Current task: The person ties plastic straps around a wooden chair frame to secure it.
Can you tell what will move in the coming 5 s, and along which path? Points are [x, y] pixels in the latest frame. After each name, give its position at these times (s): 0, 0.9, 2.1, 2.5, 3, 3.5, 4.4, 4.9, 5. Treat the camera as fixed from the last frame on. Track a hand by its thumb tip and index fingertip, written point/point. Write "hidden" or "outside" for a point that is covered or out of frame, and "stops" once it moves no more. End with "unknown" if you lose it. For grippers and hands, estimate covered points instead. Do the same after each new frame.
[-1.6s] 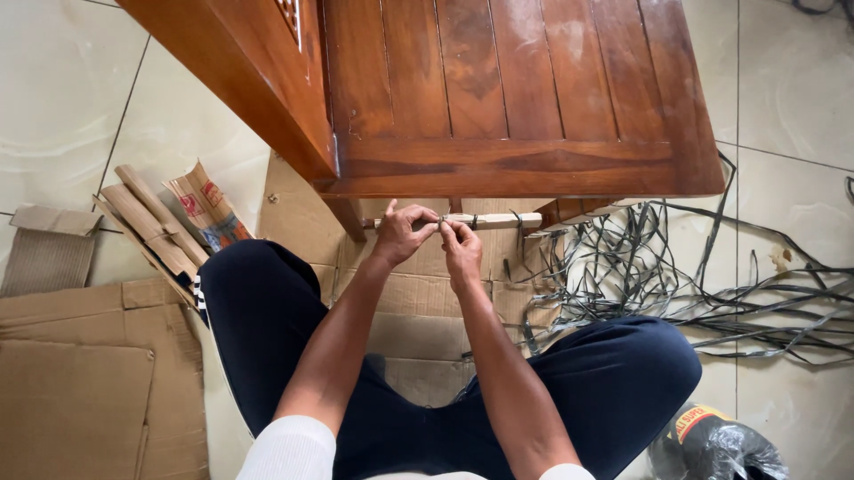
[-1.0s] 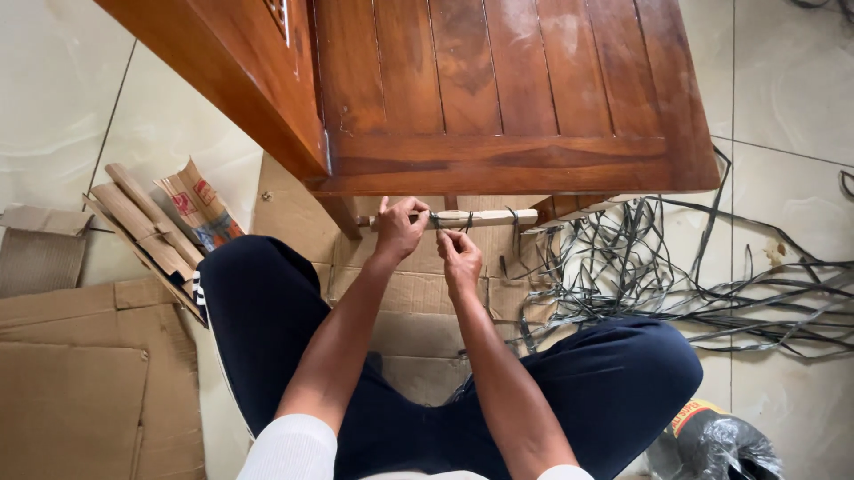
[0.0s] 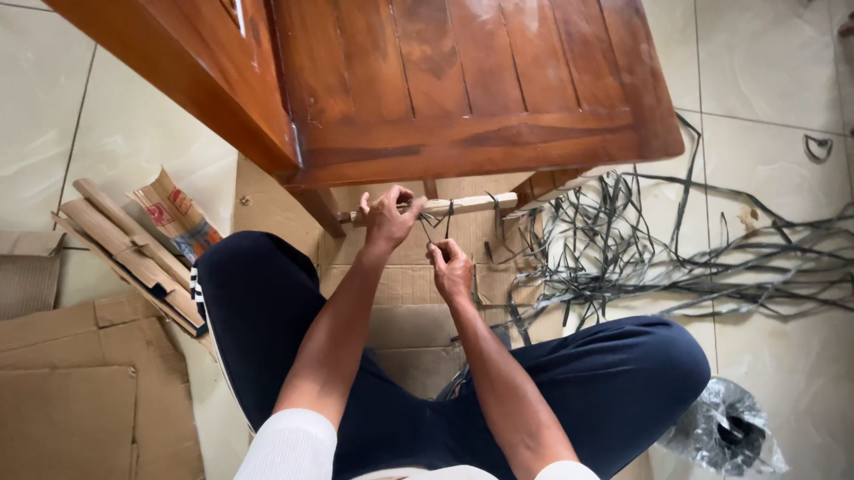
short black plastic strap: hidden [476, 268] [477, 269] [470, 266] [424, 255] [403, 271] [380, 258] [382, 256] [382, 251]
left hand: [419, 197]/[411, 200] [479, 256]/[475, 251] [472, 260]/[466, 268] [472, 257]/[470, 258] [419, 206]/[416, 207] [370, 220]/[378, 208] [381, 216]/[375, 213] [378, 199]/[368, 194] [374, 199]/[361, 194]
right hand: [431, 244]/[431, 249] [469, 274]/[471, 270] [485, 278]/[495, 263] [473, 271]/[473, 271] [430, 270]/[427, 274] [393, 259]/[390, 261] [382, 231]/[380, 232] stops

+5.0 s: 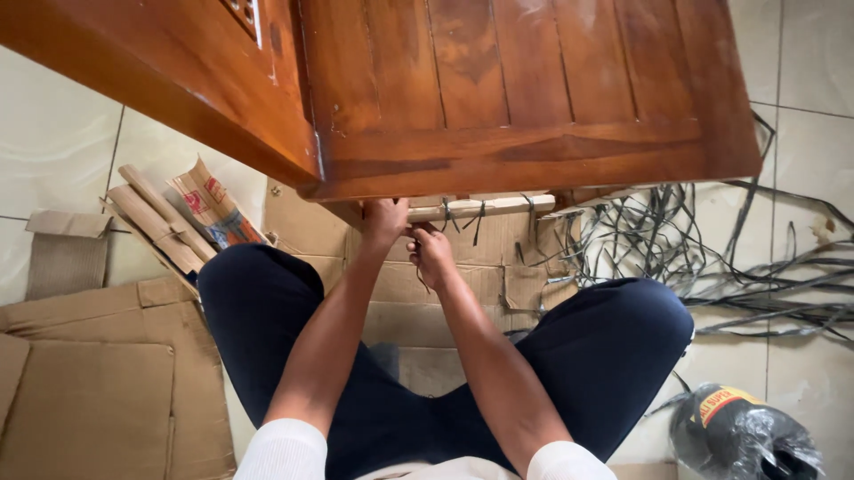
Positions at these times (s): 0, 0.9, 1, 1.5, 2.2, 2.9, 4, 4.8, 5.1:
short black plastic strap: [414, 247] [423, 220] [421, 220] [426, 216] [418, 211] [411, 199] [410, 220] [411, 201] [415, 197]
left hand: [409, 192]/[396, 186] [419, 208]/[420, 203] [421, 210]/[421, 204] [421, 218]/[423, 214] [415, 206]/[416, 202] [416, 203]/[417, 205] [405, 180]/[399, 178] [407, 184]/[401, 186] [413, 194]/[408, 197]
right hand: [414, 229]/[408, 223] [424, 233]/[419, 221] [423, 232]/[421, 223] [427, 223]/[429, 218] [418, 220]/[420, 214] [424, 209]/[417, 210] [414, 230]/[412, 229] [429, 213]/[423, 205] [415, 214]/[409, 204]

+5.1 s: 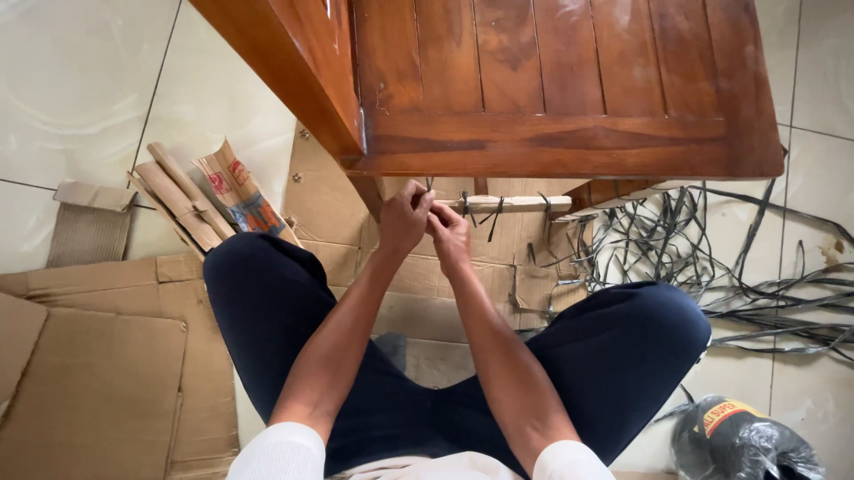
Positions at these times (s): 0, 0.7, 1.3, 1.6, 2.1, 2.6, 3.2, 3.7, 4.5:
short black plastic strap: [430, 193] [427, 203] [426, 199] [426, 200] [429, 198] [429, 201] [426, 222] [426, 227] [424, 219]
left hand: [429, 190]/[423, 193] [422, 201]/[421, 200] [423, 201]/[421, 200] [422, 202]/[422, 201] [419, 198]/[419, 199] [424, 200]/[418, 202] [423, 196]/[416, 197] [422, 195]/[416, 199] [494, 238]/[492, 233]
right hand: [428, 210]/[422, 201] [432, 204]/[435, 200] [429, 205]/[431, 197] [429, 205]/[431, 200] [429, 207]/[425, 203] [432, 211]/[427, 205] [429, 234]/[428, 235] [431, 247]/[431, 248] [470, 278]/[472, 273]

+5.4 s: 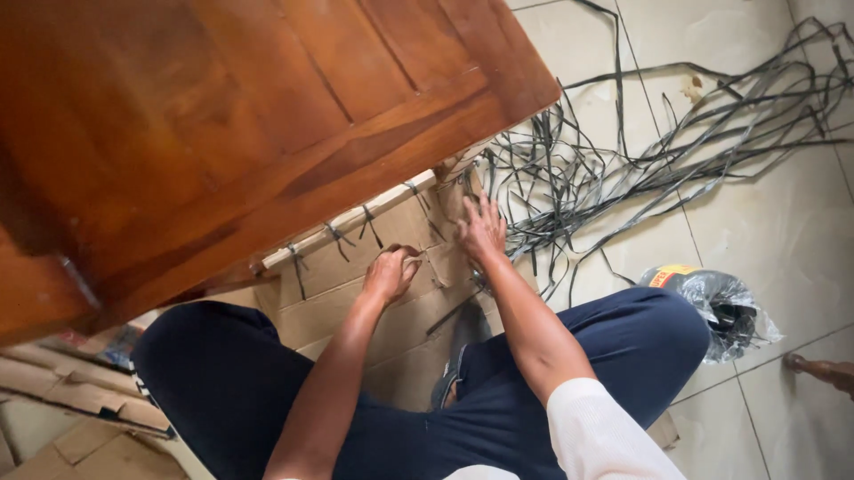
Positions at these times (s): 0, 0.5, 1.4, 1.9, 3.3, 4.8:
wooden chair: [213, 133] [213, 133] [213, 133] [190, 106] outside [191, 108]
large flat cardboard sheet: [327, 267] [327, 267] [327, 267] [327, 267] [189, 133] [140, 271]
curved printed cardboard piece: [113, 347] [113, 347] [113, 347] [113, 347] [113, 347] [212, 313]
tangled pile of black straps: [594, 173] [621, 176] [532, 249] stops
left hand: [418, 263]/[417, 256] [420, 261]/[419, 254] [338, 229]/[339, 217] outside outside [315, 297]/[306, 298]
right hand: [458, 225]/[465, 200] [514, 226]/[543, 224] [482, 164]/[501, 138] [286, 208]/[303, 138] outside [308, 305]/[307, 293]

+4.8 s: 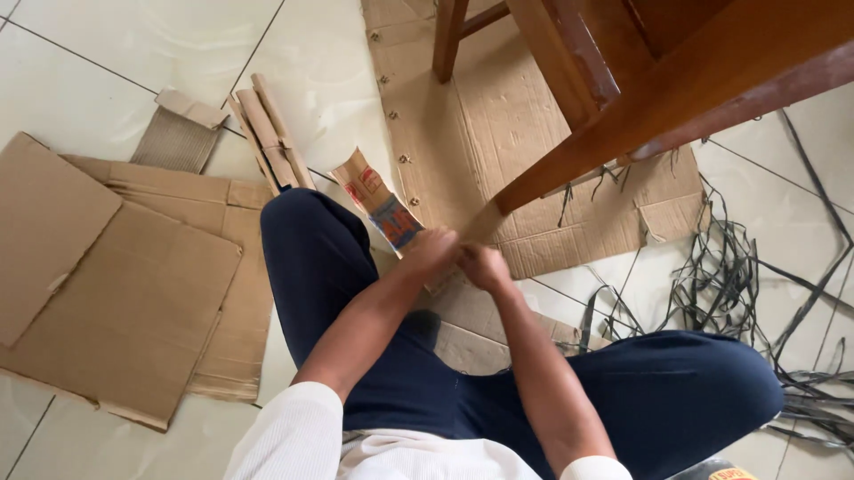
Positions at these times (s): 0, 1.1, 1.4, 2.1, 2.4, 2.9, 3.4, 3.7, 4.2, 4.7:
curved printed cardboard piece: [380, 204] [523, 209] [529, 213] [531, 218] [566, 234] [566, 203] [537, 199] [540, 187] stops
left hand: [455, 252]/[447, 248] [510, 164]/[514, 173] [508, 161]/[514, 163] [526, 205]/[508, 146] [524, 243]/[536, 221] [501, 220]/[502, 218] [498, 203]/[499, 194] [502, 211]/[510, 172] [536, 221]/[527, 160] [550, 189]/[541, 164]
right hand: [459, 252]/[461, 245] [594, 211]/[578, 193] [532, 254]/[535, 235] [544, 251]/[545, 239] [556, 243]/[554, 229] [628, 215]/[662, 209] [533, 211]/[579, 184] [527, 199]/[571, 176] [529, 192]/[555, 190] [529, 189]/[549, 187]

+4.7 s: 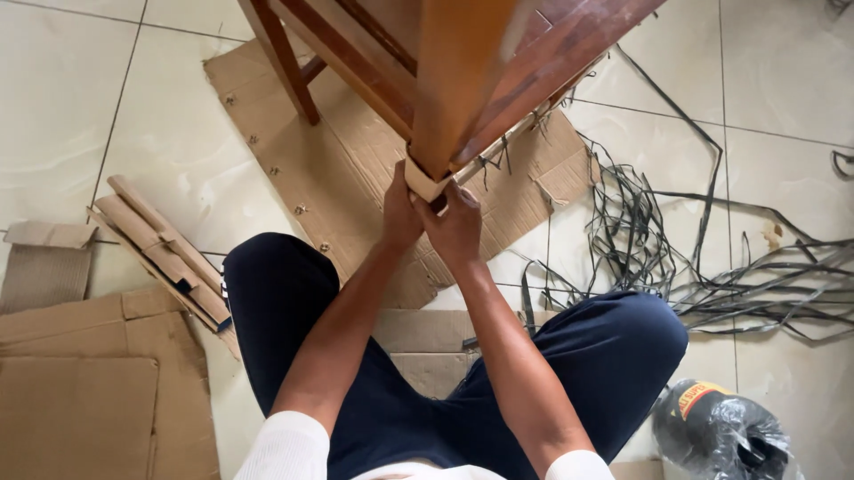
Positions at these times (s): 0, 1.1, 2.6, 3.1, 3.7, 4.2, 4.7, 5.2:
curved printed cardboard piece: [424, 184] [408, 194] [410, 207] stops
short black plastic strap: hidden [541, 280] [540, 279] [546, 279] [536, 289] [557, 266] [511, 258] [508, 277]
left hand: [437, 184]/[421, 163] [451, 191]/[386, 156] [496, 303]/[485, 285] [496, 303]/[487, 284] [498, 304]/[491, 284] [529, 266]/[531, 258] [490, 247]/[491, 244] [433, 226]/[381, 192]
right hand: [412, 193]/[431, 184] [499, 222]/[496, 227] [597, 289]/[607, 287] [631, 287]/[635, 287] [639, 292]/[637, 287] [585, 256]/[575, 260] [522, 257]/[520, 265] [511, 199]/[509, 205]

